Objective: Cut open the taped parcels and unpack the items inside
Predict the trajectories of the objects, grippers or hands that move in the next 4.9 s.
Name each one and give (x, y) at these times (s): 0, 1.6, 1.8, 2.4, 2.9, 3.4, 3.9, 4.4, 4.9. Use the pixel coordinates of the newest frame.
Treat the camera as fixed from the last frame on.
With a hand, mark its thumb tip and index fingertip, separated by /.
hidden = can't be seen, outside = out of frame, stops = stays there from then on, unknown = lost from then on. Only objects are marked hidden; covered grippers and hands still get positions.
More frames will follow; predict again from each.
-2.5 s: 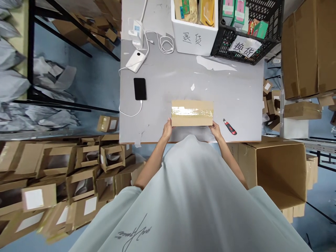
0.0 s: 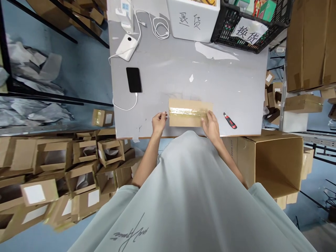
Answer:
taped brown cardboard box: (190, 113) (197, 101) (196, 102) (196, 93) (193, 108) (193, 106) (199, 101) (185, 102) (196, 108)
left hand: (165, 111)/(167, 114) (179, 107)/(179, 105) (175, 99)/(178, 100) (175, 98)/(181, 100) (181, 110)/(179, 108) (177, 86)/(182, 90) (184, 109)/(182, 104) (161, 101)/(159, 96) (180, 117)/(177, 111)

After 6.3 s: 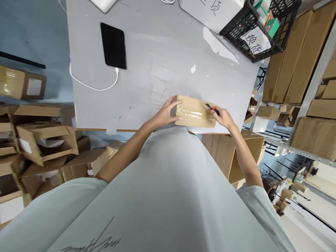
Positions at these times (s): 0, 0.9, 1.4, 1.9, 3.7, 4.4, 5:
taped brown cardboard box: (195, 111) (195, 112) (196, 112) (195, 113) (202, 116) stops
red and black utility knife: (213, 116) (193, 113) (197, 114) hidden (229, 119) (215, 126) (196, 124)
left hand: (184, 119)/(182, 102) (184, 120)/(184, 103) (184, 120)/(183, 102) (183, 118)/(179, 101) (184, 118)/(178, 102) (191, 109)/(191, 101) (190, 108)/(192, 102)

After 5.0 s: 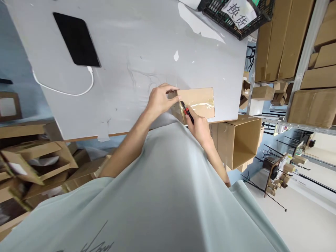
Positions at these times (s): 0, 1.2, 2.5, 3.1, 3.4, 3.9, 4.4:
red and black utility knife: (188, 113) (189, 130) (212, 108) (214, 110) (214, 115) (213, 114) (213, 123)
left hand: (179, 98)/(180, 91) (179, 99)/(180, 92) (210, 106)/(212, 99) (211, 106)/(212, 100) (212, 107)/(212, 102) (211, 109)/(211, 106) (208, 111)/(208, 106)
right hand: (188, 116)/(186, 105) (190, 134)/(188, 124) (212, 109)/(211, 101) (215, 110)/(214, 105) (216, 115)/(214, 112) (215, 119)/(213, 116) (215, 124)/(212, 119)

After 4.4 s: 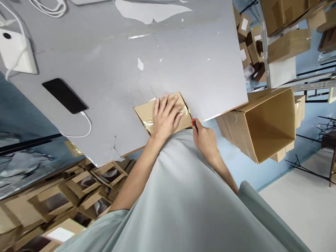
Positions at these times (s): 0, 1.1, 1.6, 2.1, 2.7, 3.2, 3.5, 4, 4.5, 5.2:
red and black utility knife: (195, 125) (189, 97) (174, 108) (156, 118) (159, 116) (191, 102) (208, 94) (212, 91) (191, 110) (192, 107)
left hand: (182, 114)/(184, 107) (134, 117)/(137, 111) (145, 129)/(139, 114) (152, 129)/(147, 113) (152, 130)/(147, 114) (150, 130)/(145, 113) (155, 126)/(148, 112) (148, 128)/(140, 117) (136, 133)/(134, 127) (137, 111)/(135, 104)
right hand: (195, 128)/(195, 120) (183, 100)/(186, 102) (174, 113)/(173, 108) (151, 123)/(158, 118) (150, 121)/(156, 118) unknown

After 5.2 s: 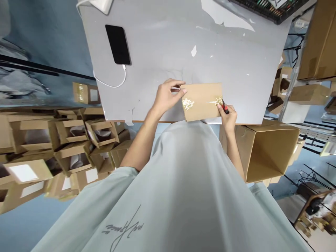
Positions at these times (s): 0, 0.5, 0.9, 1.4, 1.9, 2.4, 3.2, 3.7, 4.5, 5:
red and black utility knife: (225, 108) (207, 116) (188, 109) (188, 115) (208, 119) (227, 115) (222, 107) (221, 108) (220, 106) (237, 107)
left hand: (186, 90)/(184, 83) (184, 92)/(186, 86) (186, 93)/(188, 87) (186, 93)/(188, 88) (185, 92)/(186, 86) (194, 94)/(195, 84) (215, 96)/(215, 84) (222, 92)/(214, 84) (223, 93)/(216, 85) (216, 95)/(211, 81)
right hand: (220, 102)/(218, 108) (202, 114)/(205, 114) (185, 110)/(186, 110) (186, 117)/(188, 118) (204, 119)/(206, 118) (224, 109)/(223, 113) (222, 107)/(218, 104) (220, 107)/(217, 107) (219, 109)/(216, 111) (235, 106)/(233, 105)

